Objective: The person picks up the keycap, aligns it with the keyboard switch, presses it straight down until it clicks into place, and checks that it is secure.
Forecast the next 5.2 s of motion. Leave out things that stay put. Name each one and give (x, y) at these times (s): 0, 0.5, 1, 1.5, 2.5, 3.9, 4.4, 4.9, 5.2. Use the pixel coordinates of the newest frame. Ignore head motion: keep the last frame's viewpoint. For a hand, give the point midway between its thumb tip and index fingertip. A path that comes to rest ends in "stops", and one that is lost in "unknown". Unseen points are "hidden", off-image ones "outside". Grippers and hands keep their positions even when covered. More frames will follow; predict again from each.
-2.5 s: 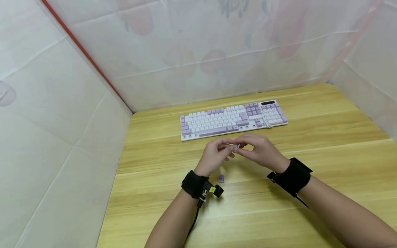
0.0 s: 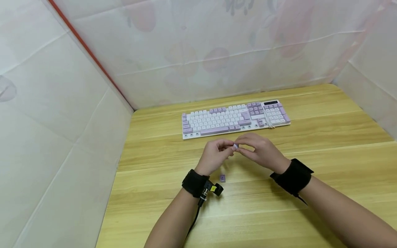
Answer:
purple keycap: (236, 147) (255, 119) (256, 123) stops
purple keycap: (250, 154) (250, 154) (250, 154) (250, 154) (250, 154) (246, 152) (238, 145) stops
left hand: (239, 147) (237, 145) (236, 145) (236, 145) (235, 146) (228, 139) (235, 143) (238, 145) (238, 146)
right hand: (240, 149) (258, 120) (260, 124) (261, 124) (259, 127) (248, 155) (241, 148) (238, 151) (239, 152)

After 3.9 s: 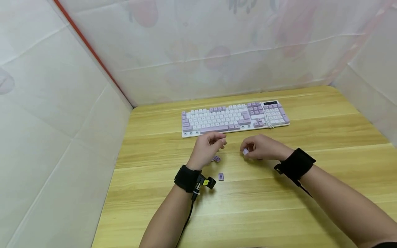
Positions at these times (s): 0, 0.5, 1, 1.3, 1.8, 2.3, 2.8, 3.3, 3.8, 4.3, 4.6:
purple keycap: (246, 152) (239, 146) (236, 146) (238, 148) (235, 149) (234, 148) (235, 146) (227, 148) (190, 134) stops
left hand: (229, 139) (235, 143) (239, 145) (239, 146) (238, 147) (238, 146) (239, 146) (231, 150) (194, 135) (191, 133) (192, 132)
right hand: (247, 155) (241, 148) (239, 151) (239, 152) (239, 153) (238, 151) (239, 150) (230, 150) stops

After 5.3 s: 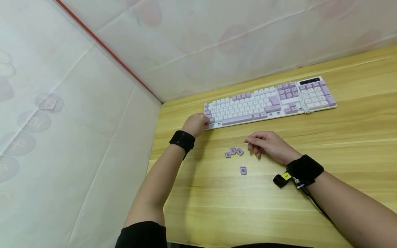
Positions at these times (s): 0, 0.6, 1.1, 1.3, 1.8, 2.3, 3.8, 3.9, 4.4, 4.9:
purple keycap: (240, 152) (240, 152) (240, 152) (240, 152) (240, 152) (240, 152) (254, 137) (257, 135) (261, 136) (256, 136)
left hand: (211, 126) (210, 128) (214, 130) (215, 130) (205, 124) (218, 131) (249, 136) (253, 134) (257, 133) (252, 133)
right hand: (250, 142) (250, 142) (250, 141) (250, 142) (250, 142) (243, 152) (256, 141) (259, 139) (264, 138) (258, 139)

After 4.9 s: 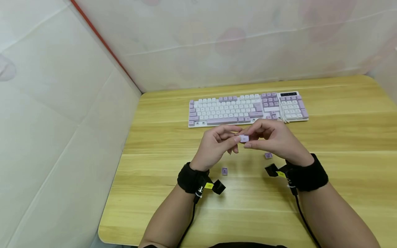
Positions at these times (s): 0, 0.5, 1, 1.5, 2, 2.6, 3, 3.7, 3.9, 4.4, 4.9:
purple keycap: (244, 138) (243, 141) (250, 135) (264, 119) (261, 119) (260, 119) stops
left hand: (244, 135) (245, 138) (241, 139) (233, 133) (234, 134) (235, 135) (236, 137) (237, 138) (238, 138) (238, 137) (227, 133)
right hand: (250, 141) (246, 144) (253, 137) (267, 121) (264, 119) (264, 120) (264, 119) (262, 121) (263, 120) (263, 123) (262, 131)

